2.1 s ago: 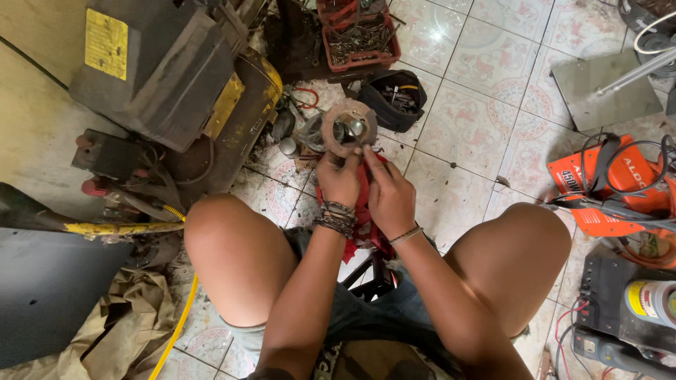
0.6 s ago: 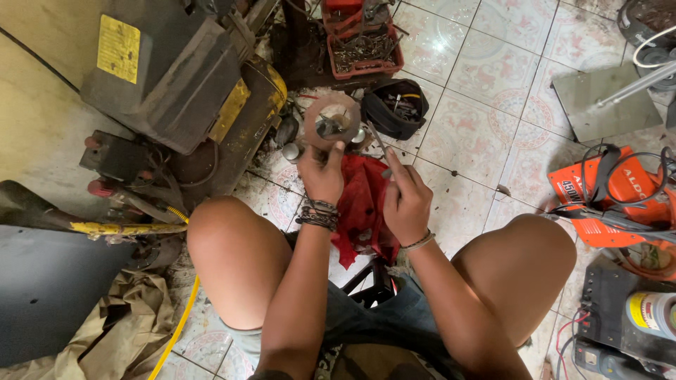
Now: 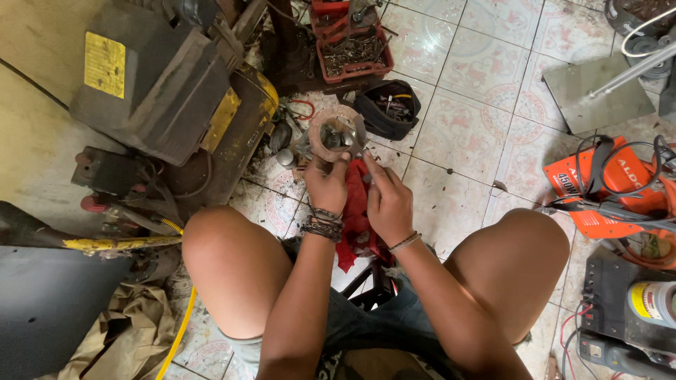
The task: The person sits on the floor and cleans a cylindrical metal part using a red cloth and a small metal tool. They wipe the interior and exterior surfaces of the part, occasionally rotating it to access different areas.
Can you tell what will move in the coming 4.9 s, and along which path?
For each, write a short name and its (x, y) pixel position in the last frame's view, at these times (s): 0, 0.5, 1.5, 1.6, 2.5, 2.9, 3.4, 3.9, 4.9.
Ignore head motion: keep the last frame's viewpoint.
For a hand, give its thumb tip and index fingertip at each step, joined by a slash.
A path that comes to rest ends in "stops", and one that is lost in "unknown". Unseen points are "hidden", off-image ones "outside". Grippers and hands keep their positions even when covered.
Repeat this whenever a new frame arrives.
rusty metal ring part: (337, 133) (338, 134) (335, 137) (314, 134) (349, 131) (339, 136) (332, 135) (351, 144) (354, 147)
thin flat metal tool: (361, 150) (354, 153) (355, 154) (346, 161) (377, 147) (362, 150) (353, 156) (361, 154) (361, 156)
left hand: (344, 153)/(345, 151) (345, 154)/(343, 147) (345, 161)/(342, 153) (327, 154)/(322, 147) (349, 154)/(349, 154) (348, 153)/(346, 159) (340, 153)/(337, 149) (357, 166)/(357, 162) (356, 173)/(357, 167)
right hand: (379, 179)/(366, 151) (374, 182)/(359, 153) (373, 185)/(357, 160) (370, 192)/(350, 167) (392, 176)/(379, 150) (381, 179)/(367, 149) (375, 190)/(359, 160) (374, 181)/(359, 154) (375, 181)/(359, 154)

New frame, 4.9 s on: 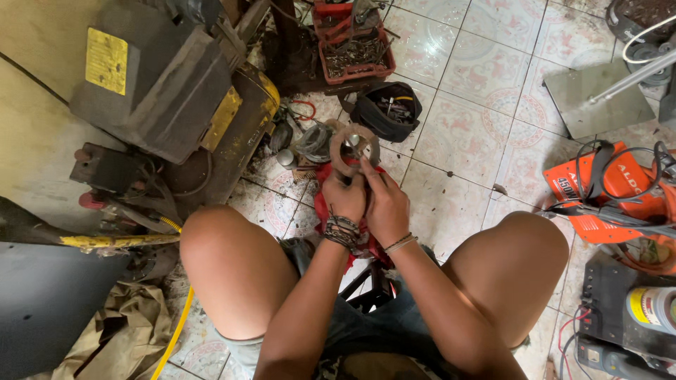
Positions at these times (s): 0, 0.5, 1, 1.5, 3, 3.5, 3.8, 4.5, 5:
rusty metal ring part: (354, 150) (336, 140) (301, 130) (327, 125) (354, 143) (354, 147) (356, 150) (361, 151) (296, 124)
thin flat metal tool: (361, 158) (353, 155) (346, 165) (371, 146) (363, 154) (363, 157) (364, 160) (364, 157) (360, 154)
left hand: (356, 175)/(357, 170) (345, 164)/(341, 158) (314, 152)/(309, 146) (331, 149)/(330, 142) (356, 165)/(356, 160) (357, 169)/(356, 167) (360, 173)/(360, 168) (361, 173)/(362, 171) (310, 145)/(309, 139)
right hand: (375, 184)/(359, 157) (370, 187)/(356, 161) (372, 191)/(350, 171) (391, 175)/(379, 152) (376, 186)/(361, 155) (378, 187)/(363, 157) (379, 188)/(366, 157) (379, 185)/(363, 155) (380, 190)/(368, 161)

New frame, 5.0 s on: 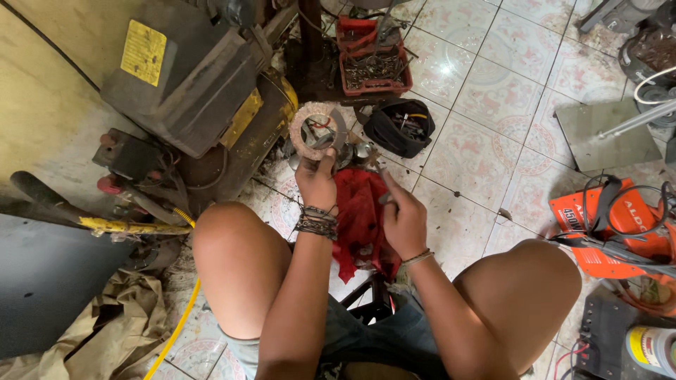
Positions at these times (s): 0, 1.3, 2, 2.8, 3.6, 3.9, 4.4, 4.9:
rusty metal ring part: (318, 131) (356, 144) (353, 145) (352, 147) (352, 149) (354, 147) stops
thin flat metal tool: (378, 166) (382, 164) (373, 170) (374, 178) (374, 179) (380, 175) (378, 170) (373, 165)
left hand: (330, 152)/(329, 147) (357, 164)/(361, 161) (357, 164)/(356, 161) (354, 168)/(356, 169) (353, 173)/(354, 172) (358, 166)/(361, 166) (360, 162)/(361, 158) (358, 165)/(360, 164)

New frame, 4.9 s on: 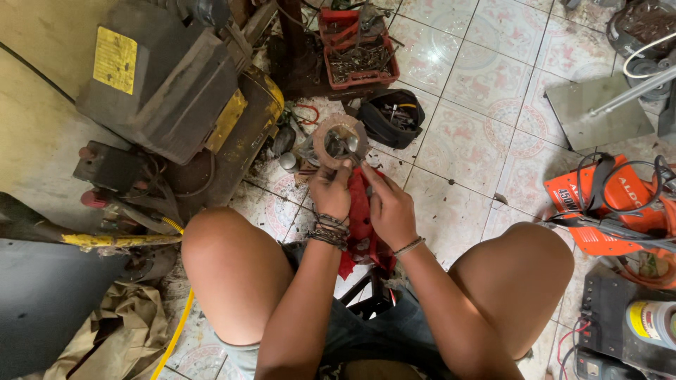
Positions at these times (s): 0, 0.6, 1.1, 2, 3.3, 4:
thin flat metal tool: (359, 161) (360, 162) (376, 161) (365, 162) stops
right hand: (380, 189)/(362, 163) (376, 193)/(361, 165) (388, 184)/(380, 158) (382, 188)/(369, 162) (378, 191)/(363, 166) (379, 193)/(363, 168)

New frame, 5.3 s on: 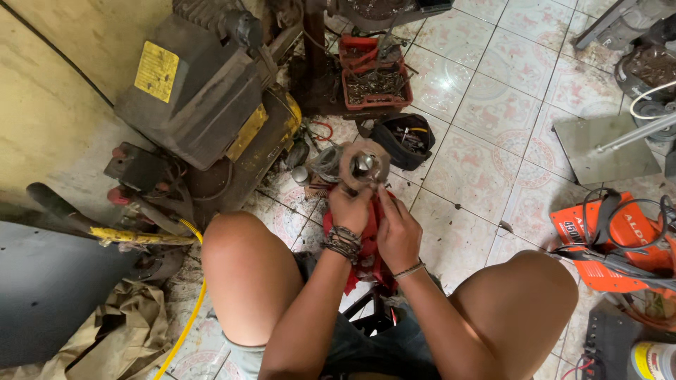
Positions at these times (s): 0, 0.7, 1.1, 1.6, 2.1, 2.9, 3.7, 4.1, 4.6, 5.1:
rusty metal ring part: (364, 165) (352, 159) (351, 159) (364, 165) (363, 163) (353, 159) (339, 156) (354, 155) (364, 157) (344, 156)
thin flat metal tool: (377, 186) (372, 184) (372, 183) (376, 184) (377, 183) (372, 181) (366, 185) (389, 176) (389, 178) (371, 183)
left hand: (369, 187)/(369, 186) (361, 180)/(360, 176) (361, 178)/(358, 175) (370, 187)/(369, 182) (369, 188)/(366, 183) (361, 180)/(358, 173) (346, 176)/(347, 173) (351, 173)/(359, 176) (356, 177)/(363, 182) (343, 177)/(351, 182)
right hand: (391, 211)/(380, 185) (388, 212)/(376, 186) (387, 210)/(374, 187) (390, 209)/(378, 183) (389, 206)/(378, 180) (387, 208)/(374, 182) (388, 217)/(372, 190) (405, 209)/(397, 184) (402, 206)/(392, 179) (392, 212)/(377, 186)

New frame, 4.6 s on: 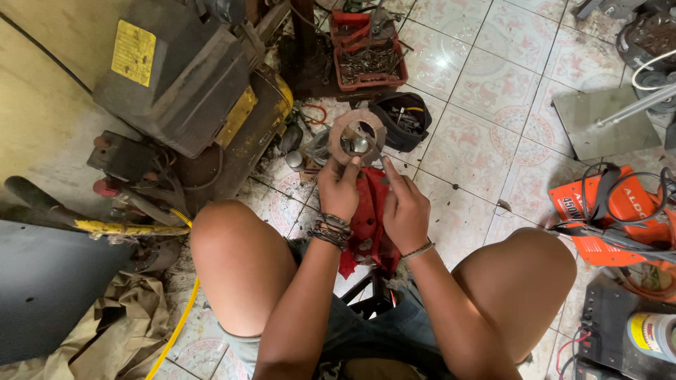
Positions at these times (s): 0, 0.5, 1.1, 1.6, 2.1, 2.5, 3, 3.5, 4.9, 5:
rusty metal ring part: (357, 138) (337, 137) (334, 137) (340, 140) (357, 147) (349, 144) (357, 145) (340, 140) (357, 147) (355, 147)
thin flat metal tool: (383, 158) (365, 164) (365, 167) (366, 165) (371, 163) (368, 163) (371, 161) (368, 167) (372, 164) (372, 164)
left hand: (349, 159)/(357, 164) (337, 160)/(345, 165) (337, 160)/(343, 166) (339, 161)/(344, 162) (357, 168)/(361, 169) (351, 166)/(354, 163) (358, 167)/(362, 165) (342, 162)/(341, 159) (360, 165)/(359, 168) (356, 166)/(356, 168)
right hand: (397, 187)/(387, 160) (387, 194)/(371, 167) (386, 198)/(369, 172) (385, 196)/(369, 168) (387, 192)/(372, 162) (385, 195)/(370, 167) (387, 189)/(371, 160) (386, 197)/(369, 169) (391, 192)/(374, 164) (391, 193)/(375, 165)

